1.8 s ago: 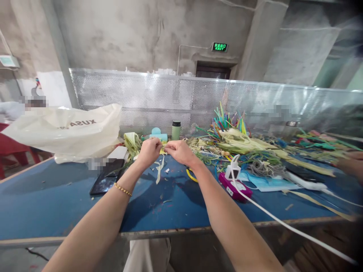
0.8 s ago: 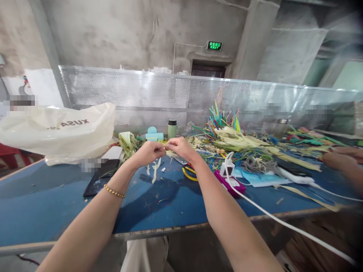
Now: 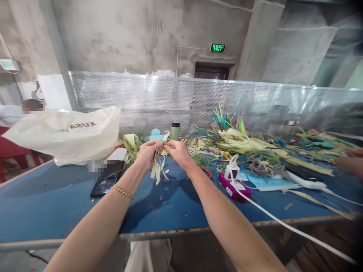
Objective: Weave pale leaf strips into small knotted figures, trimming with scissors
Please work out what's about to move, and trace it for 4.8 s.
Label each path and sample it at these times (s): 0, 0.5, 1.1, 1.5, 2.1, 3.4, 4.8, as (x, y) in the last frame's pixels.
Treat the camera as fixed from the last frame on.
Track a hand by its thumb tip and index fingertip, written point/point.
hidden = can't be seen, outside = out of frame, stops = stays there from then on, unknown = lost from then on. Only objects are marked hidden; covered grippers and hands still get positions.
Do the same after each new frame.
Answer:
left hand: (164, 144)/(162, 144) (162, 143)/(161, 146) (164, 143)/(162, 145) (172, 153)/(169, 156) (172, 158)/(170, 160) (170, 145)/(168, 146) (165, 154)/(166, 157)

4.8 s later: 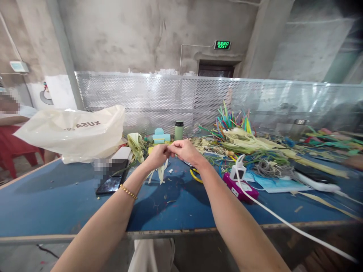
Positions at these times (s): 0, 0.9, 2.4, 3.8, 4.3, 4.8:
pale knotted leaf strip figure: (162, 165) (163, 163) (165, 161) (164, 157) (168, 164) (165, 162)
left hand: (169, 154)/(170, 157) (169, 150)/(169, 152) (168, 147)/(169, 150) (163, 144)/(164, 146) (171, 149)/(173, 149) (170, 147)/(169, 148)
right hand: (169, 146)/(172, 154) (174, 146)/(174, 149) (174, 145)/(170, 145) (179, 142)/(177, 143) (174, 147)/(175, 149) (174, 148)/(174, 150)

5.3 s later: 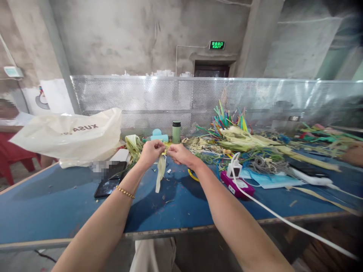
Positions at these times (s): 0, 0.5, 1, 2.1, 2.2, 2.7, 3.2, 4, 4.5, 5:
left hand: (165, 148)/(164, 149) (166, 151)/(167, 153) (169, 152)/(169, 151) (169, 147)/(166, 147) (169, 146)/(166, 146) (169, 147)/(165, 144) (165, 147)/(167, 142) (167, 146)/(167, 148) (171, 145)/(166, 150) (161, 142)/(159, 147)
right hand: (166, 152)/(170, 154) (166, 150)/(174, 152) (167, 147)/(172, 152) (167, 144)/(167, 145) (165, 146)/(165, 145) (167, 146)/(168, 148) (166, 146)/(169, 148) (169, 144)/(169, 146) (168, 144)/(167, 146) (172, 145)/(171, 149)

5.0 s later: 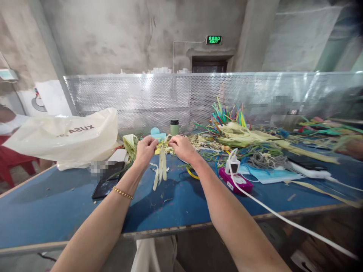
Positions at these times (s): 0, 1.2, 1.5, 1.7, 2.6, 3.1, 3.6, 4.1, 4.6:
pale knotted leaf strip figure: (162, 157) (159, 159) (159, 159) (161, 158) (152, 163) (162, 173) (158, 169) (163, 157) (162, 147)
scissors with yellow and red handles: (191, 170) (191, 170) (191, 170) (191, 170) (191, 170) (191, 170) (191, 169) (185, 167) (184, 166)
left hand: (158, 141)/(156, 146) (161, 141)/(157, 146) (163, 142)/(159, 146) (166, 144)/(167, 151) (154, 141)/(154, 143) (176, 158)/(172, 160) (169, 151)/(167, 154) (164, 150)/(165, 152) (160, 146)/(162, 148)
right hand: (169, 143)/(169, 147) (164, 139)/(172, 144) (164, 139)/(169, 145) (167, 137)/(170, 144) (186, 141)/(189, 146) (196, 146)/(195, 144) (196, 169)/(194, 165) (176, 167)/(183, 168) (179, 156)/(182, 168)

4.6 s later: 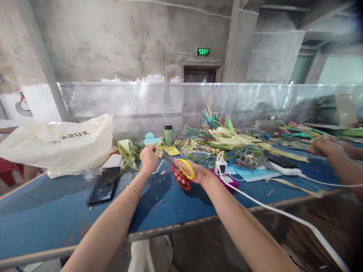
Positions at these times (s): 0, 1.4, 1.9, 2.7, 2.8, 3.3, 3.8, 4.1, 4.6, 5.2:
pale knotted leaf strip figure: (157, 151) (159, 151) (161, 152) (163, 150) (163, 150) (149, 163) (149, 164) stops
scissors with yellow and red handles: (178, 168) (185, 162) (185, 161) (185, 161) (185, 161) (177, 160) stops
right hand: (173, 159)/(176, 171) (179, 151)/(178, 165) (180, 150)/(178, 164) (179, 151)/(178, 165) (178, 151)/(179, 164) (174, 163)/(178, 157) (177, 165)/(176, 155) stops

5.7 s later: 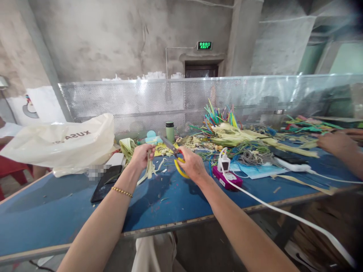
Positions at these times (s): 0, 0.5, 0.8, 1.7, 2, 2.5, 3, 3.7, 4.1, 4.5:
pale knotted leaf strip figure: (150, 164) (151, 169) (157, 163) (149, 147) (150, 154) (154, 166) (159, 155) (158, 153) (129, 156) (160, 150)
scissors with yellow and red handles: (177, 155) (182, 167) (191, 166) (187, 167) (184, 171) (183, 174) stops
left hand: (153, 146)/(152, 145) (157, 162)/(156, 161) (155, 169)/(155, 168) (156, 146)/(154, 151) (152, 139)/(159, 139) (164, 153)/(165, 159) (157, 160)/(161, 164) (155, 158)/(157, 160) (151, 157)/(153, 161) (158, 151)/(159, 152)
right hand: (178, 159)/(178, 152) (181, 168)/(184, 164) (193, 165)/(194, 161) (187, 165)/(190, 162) (183, 172)/(185, 168) (156, 142)/(162, 149) (162, 155)/(161, 157) (162, 155)/(160, 157) (178, 151)/(176, 152) (165, 155)/(163, 160)

